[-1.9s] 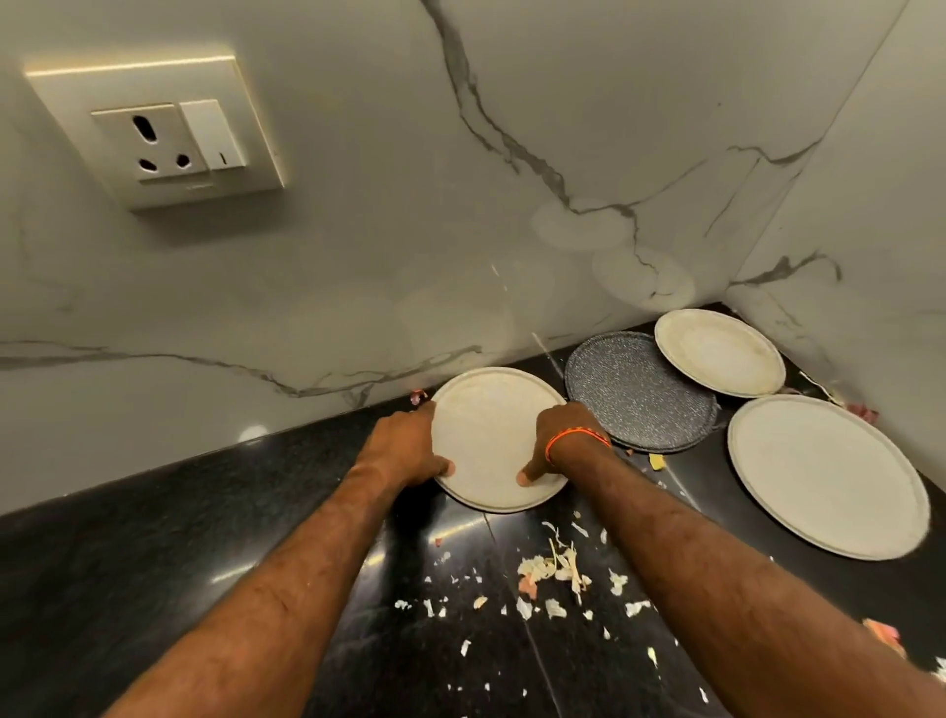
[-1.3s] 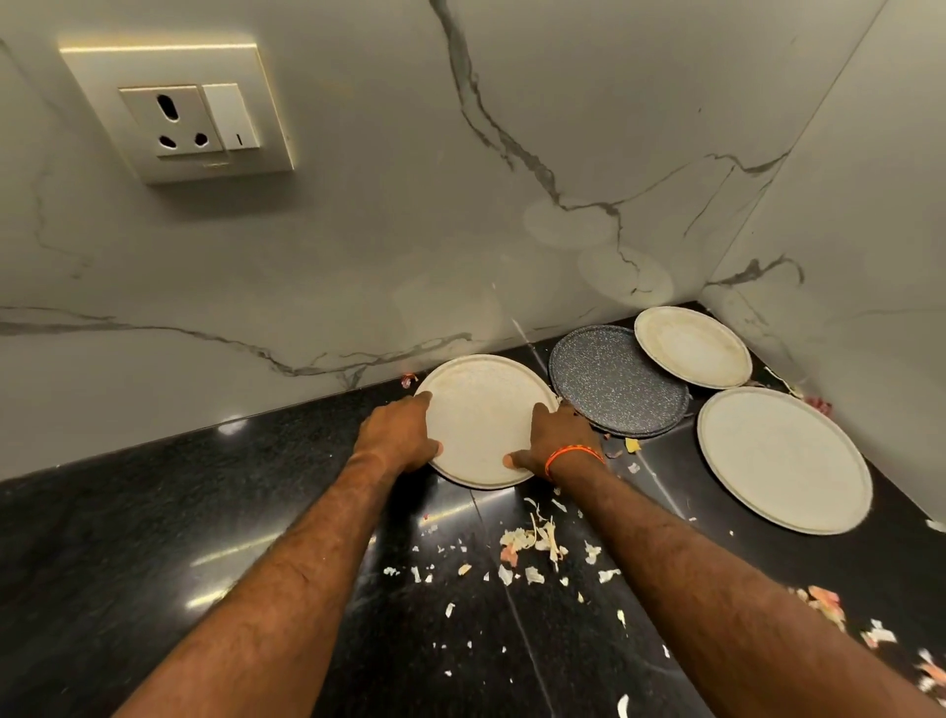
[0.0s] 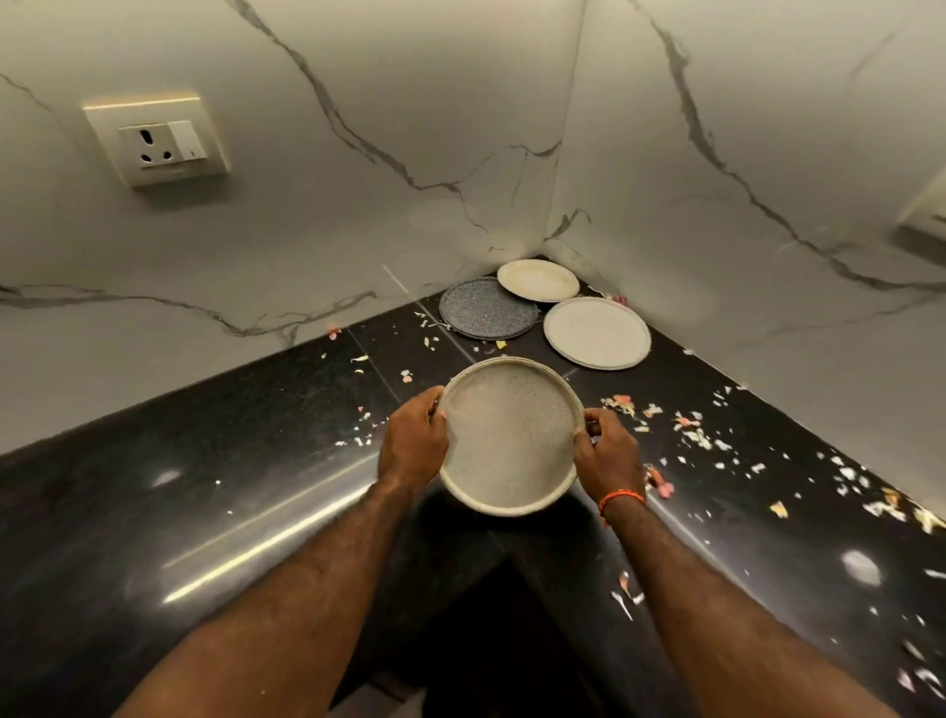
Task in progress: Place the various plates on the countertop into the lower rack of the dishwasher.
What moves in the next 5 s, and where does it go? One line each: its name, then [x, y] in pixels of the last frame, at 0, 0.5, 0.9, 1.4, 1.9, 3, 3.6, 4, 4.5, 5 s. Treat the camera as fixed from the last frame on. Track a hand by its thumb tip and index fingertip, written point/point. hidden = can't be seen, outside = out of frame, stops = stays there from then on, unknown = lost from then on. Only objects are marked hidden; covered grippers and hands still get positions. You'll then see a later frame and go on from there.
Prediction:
round off-white rimmed plate: [510, 435] [588, 515] [657, 602] outside outside hidden outside outside outside outside
left hand: [444, 408]/[455, 395] [526, 454]/[530, 459] [605, 520]/[609, 512] outside outside unknown
right hand: [577, 426]/[578, 416] [672, 521]/[674, 503] [776, 652]/[780, 609] outside outside unknown

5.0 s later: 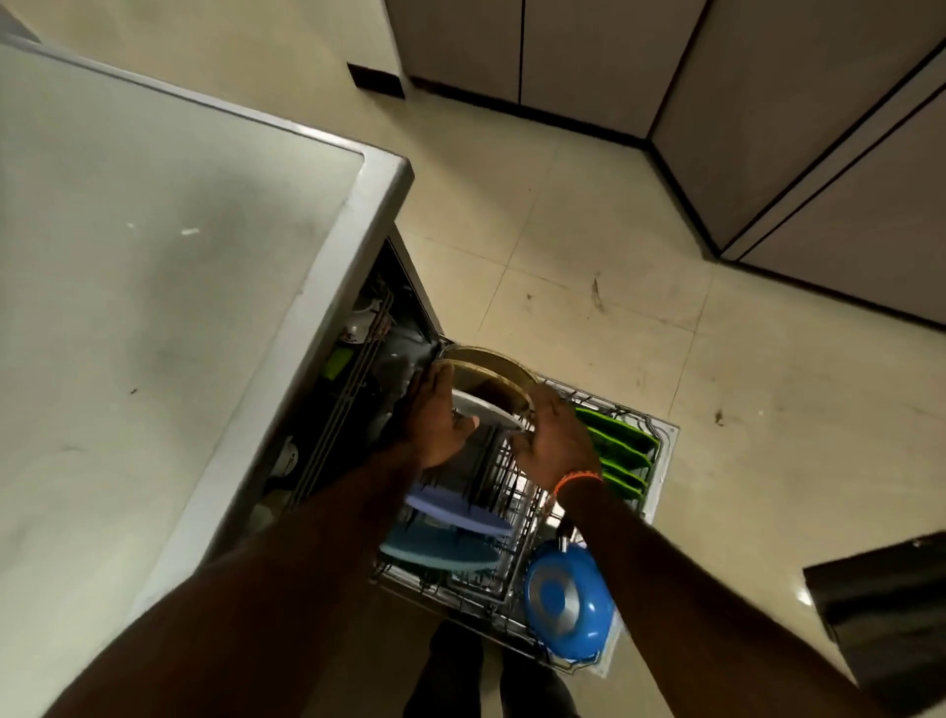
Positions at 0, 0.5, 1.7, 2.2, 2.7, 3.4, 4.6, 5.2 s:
left hand: [474, 416]/[450, 360] [455, 468]/[409, 383] outside outside outside outside outside outside
right hand: [512, 435]/[531, 380] [499, 490]/[538, 389] outside outside outside outside outside outside

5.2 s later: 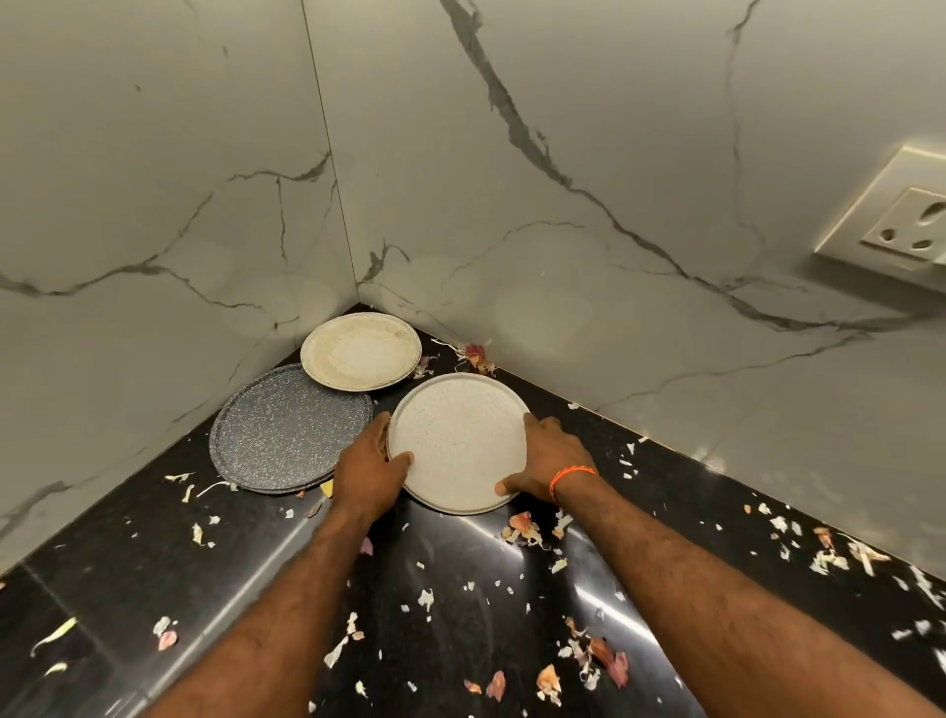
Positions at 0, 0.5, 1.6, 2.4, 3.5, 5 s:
round off-white rimmed plate: [461, 443] [483, 469] outside outside hidden outside
left hand: [410, 461]/[386, 418] [404, 475]/[421, 442] outside outside unknown
right hand: [498, 492]/[526, 420] [544, 502]/[552, 462] outside outside unknown

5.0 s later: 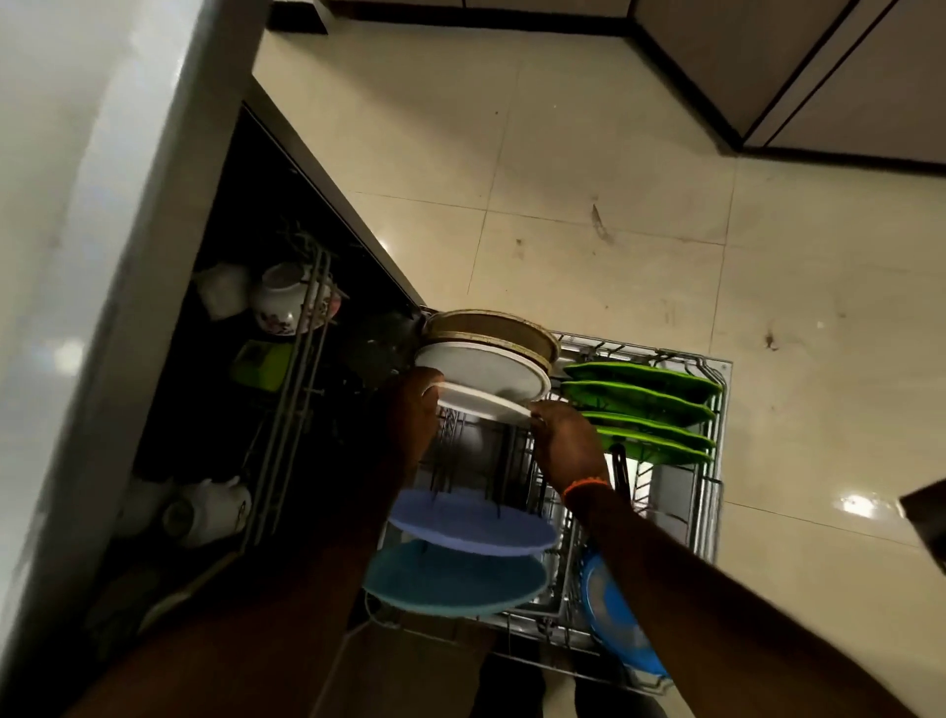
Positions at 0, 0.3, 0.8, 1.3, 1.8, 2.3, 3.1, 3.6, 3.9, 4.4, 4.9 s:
left hand: [433, 390]/[433, 384] [443, 407]/[449, 391] [474, 422]/[439, 362] [500, 463]/[424, 337] [474, 707]/[369, 487] outside outside unknown
right hand: [536, 420]/[524, 411] [544, 426]/[531, 417] [542, 453]/[533, 399] [612, 480]/[644, 347] [669, 704]/[696, 486] outside/[490, 655] outside unknown

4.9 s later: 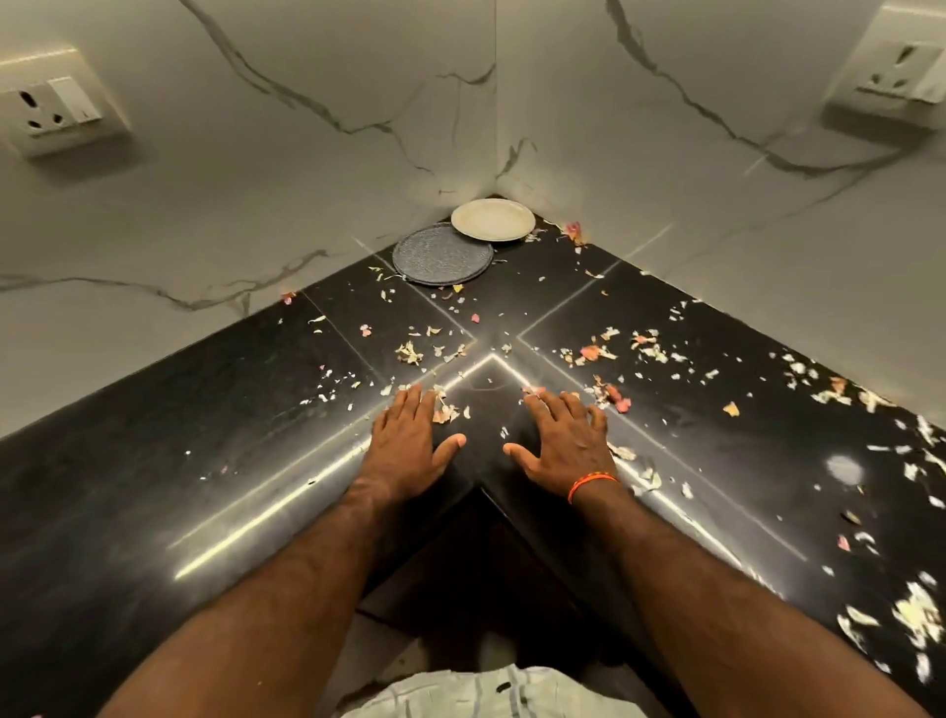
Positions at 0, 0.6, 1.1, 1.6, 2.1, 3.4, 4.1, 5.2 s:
dark gray speckled plate: [442, 253] [442, 253] [443, 253] [446, 270] [445, 272] [558, 364] [616, 468] outside
left hand: [459, 432]/[429, 387] [434, 307]/[408, 274] [429, 270]/[397, 242] [431, 273]/[409, 249] [398, 261]/[396, 239] [489, 339]/[492, 325] [543, 402]/[559, 379] outside
right hand: [507, 445]/[529, 396] [491, 312]/[507, 279] [463, 270]/[483, 250] [476, 282]/[478, 262] [483, 290]/[491, 248] [633, 359]/[632, 359] [716, 498]/[724, 482] outside

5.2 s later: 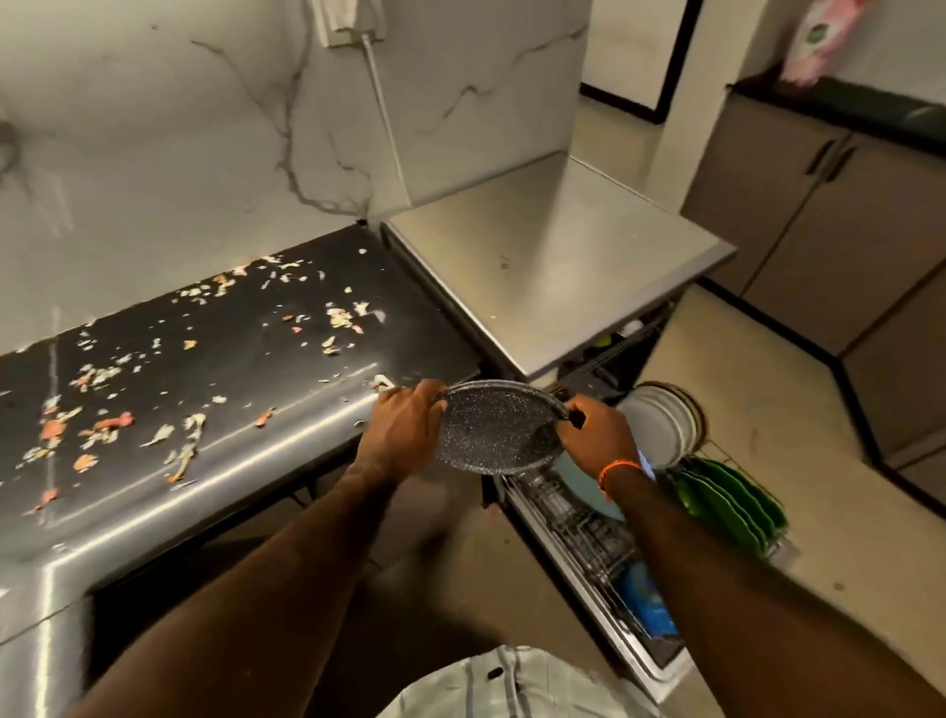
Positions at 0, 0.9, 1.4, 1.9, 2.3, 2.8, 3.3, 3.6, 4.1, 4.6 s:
dark gray speckled plate: [500, 428] [689, 435] [683, 413] [668, 425] [652, 436] stops
left hand: [438, 399]/[440, 389] [653, 390]/[654, 389] [655, 383]/[663, 384] [651, 402]/[655, 404] [634, 413]/[638, 410] [661, 413]/[658, 385] [725, 363]/[717, 330] [745, 343]/[739, 308] [733, 355]/[712, 314] [670, 366]/[630, 321]
right hand: [561, 425]/[572, 430] [740, 475]/[733, 463] [712, 447]/[709, 439] [692, 454]/[686, 442] [674, 461]/[670, 449] [675, 443]/[691, 418] [745, 387]/[774, 369] [762, 368]/[795, 348] [763, 381]/[788, 353] [695, 393]/[713, 350]

